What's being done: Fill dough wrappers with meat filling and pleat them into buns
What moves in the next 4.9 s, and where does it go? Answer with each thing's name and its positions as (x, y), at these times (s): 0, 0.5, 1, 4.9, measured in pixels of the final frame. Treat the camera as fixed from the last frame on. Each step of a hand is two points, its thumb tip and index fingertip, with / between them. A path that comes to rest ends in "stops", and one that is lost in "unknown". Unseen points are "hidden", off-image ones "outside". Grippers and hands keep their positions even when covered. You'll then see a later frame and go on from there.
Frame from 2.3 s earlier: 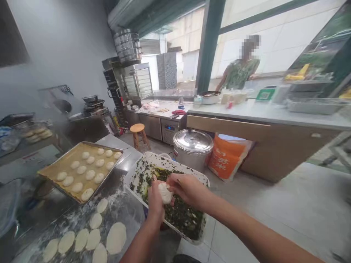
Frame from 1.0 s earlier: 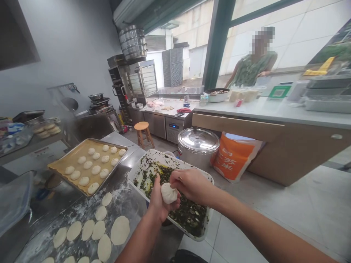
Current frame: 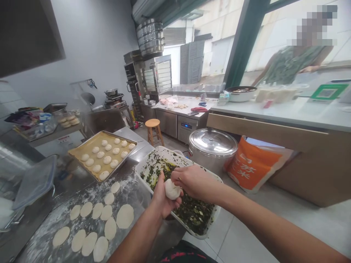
pleated bun: (172, 189) (174, 190) (167, 191) (109, 136)
left hand: (164, 171)/(178, 186) (163, 171)/(179, 188) (155, 173)/(169, 184) unknown
right hand: (178, 182)/(178, 185) (179, 182)/(179, 184) (171, 184)/(170, 188) (111, 135)/(109, 133)

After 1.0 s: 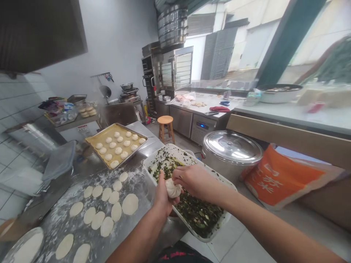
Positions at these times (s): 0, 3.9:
pleated bun: (173, 188) (123, 129)
right hand: (178, 182)/(178, 185) (124, 128)/(122, 126)

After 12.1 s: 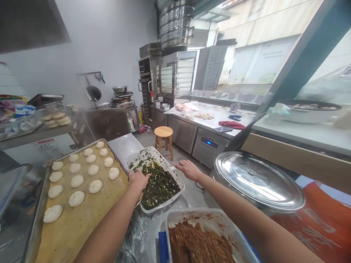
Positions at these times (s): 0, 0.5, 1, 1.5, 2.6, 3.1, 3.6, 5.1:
metal filling spatula: (172, 168) (190, 172) hidden hidden (164, 190) hidden hidden hidden
left hand: (149, 174)/(137, 169) (147, 170)/(141, 168) outside unknown
right hand: (181, 168)/(175, 166) (200, 178)/(195, 177) unknown

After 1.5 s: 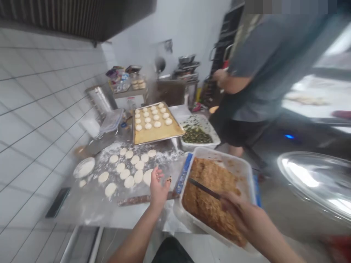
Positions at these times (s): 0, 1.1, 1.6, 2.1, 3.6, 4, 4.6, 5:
dark wooden rolling pin: (148, 199) (148, 199) (148, 199) (148, 199) (137, 195) (137, 193) stops
round dough wrapper: (110, 189) (110, 189) (110, 189) (111, 186) (130, 190) (129, 189) (126, 189) (124, 188)
left hand: (167, 178)/(158, 168) (190, 128)/(188, 119) (139, 176)/(139, 170) (107, 187)/(104, 187) (128, 189)/(127, 188) (125, 189)/(125, 189) (122, 187)/(123, 189) (121, 187)/(121, 189)

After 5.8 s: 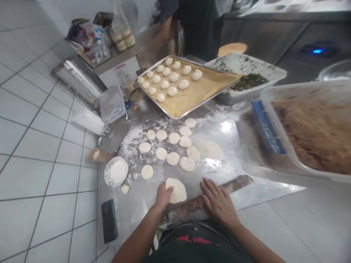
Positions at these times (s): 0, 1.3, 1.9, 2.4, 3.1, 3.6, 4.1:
dark wooden rolling pin: (208, 199) (211, 206) (208, 195) (209, 189) (206, 191) (209, 201) (211, 185)
round dough wrapper: (176, 191) (158, 195) stops
round dough wrapper: (147, 172) (188, 188) (191, 187) (190, 187) (187, 187) (160, 178) (160, 178)
round dough wrapper: (187, 164) (187, 164) (187, 164) (187, 164) (187, 164) (190, 165) (201, 177)
left hand: (172, 188)/(172, 187) (188, 183)/(187, 181) (187, 183)/(187, 183) (187, 187)/(185, 187) (186, 190)/(185, 189) (187, 164)/(182, 158) (206, 179)/(201, 180)
right hand: (202, 192)/(198, 180) (205, 188)/(206, 189) (203, 181)/(203, 183) (202, 183)/(202, 185) (201, 182)/(201, 184) (213, 192)/(210, 191) (215, 167)/(216, 168)

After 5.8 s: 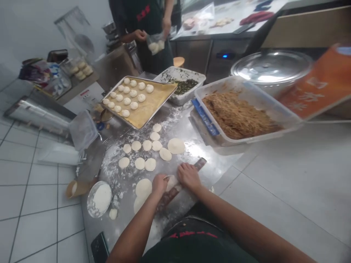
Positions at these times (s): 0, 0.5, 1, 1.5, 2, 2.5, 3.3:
dark wooden rolling pin: (182, 184) (183, 193) (188, 187) (190, 182) (189, 171) (188, 179) (190, 180)
round dough wrapper: (172, 183) (166, 187) (150, 188) (145, 188) stops
round dough wrapper: (150, 164) (150, 164) (150, 164) (151, 164) (179, 171) (177, 180) (174, 181)
left hand: (169, 179)/(169, 181) (165, 183)/(164, 182) (144, 187)/(144, 183) (153, 164)/(149, 160) (182, 172)/(181, 174) (173, 175)/(172, 175) (170, 180)/(169, 178)
right hand: (180, 171)/(181, 173) (179, 176)/(181, 177) (186, 178)/(188, 180) (189, 169)/(191, 171) (180, 160)/(182, 160) (183, 169)/(185, 170) (180, 170)/(182, 172)

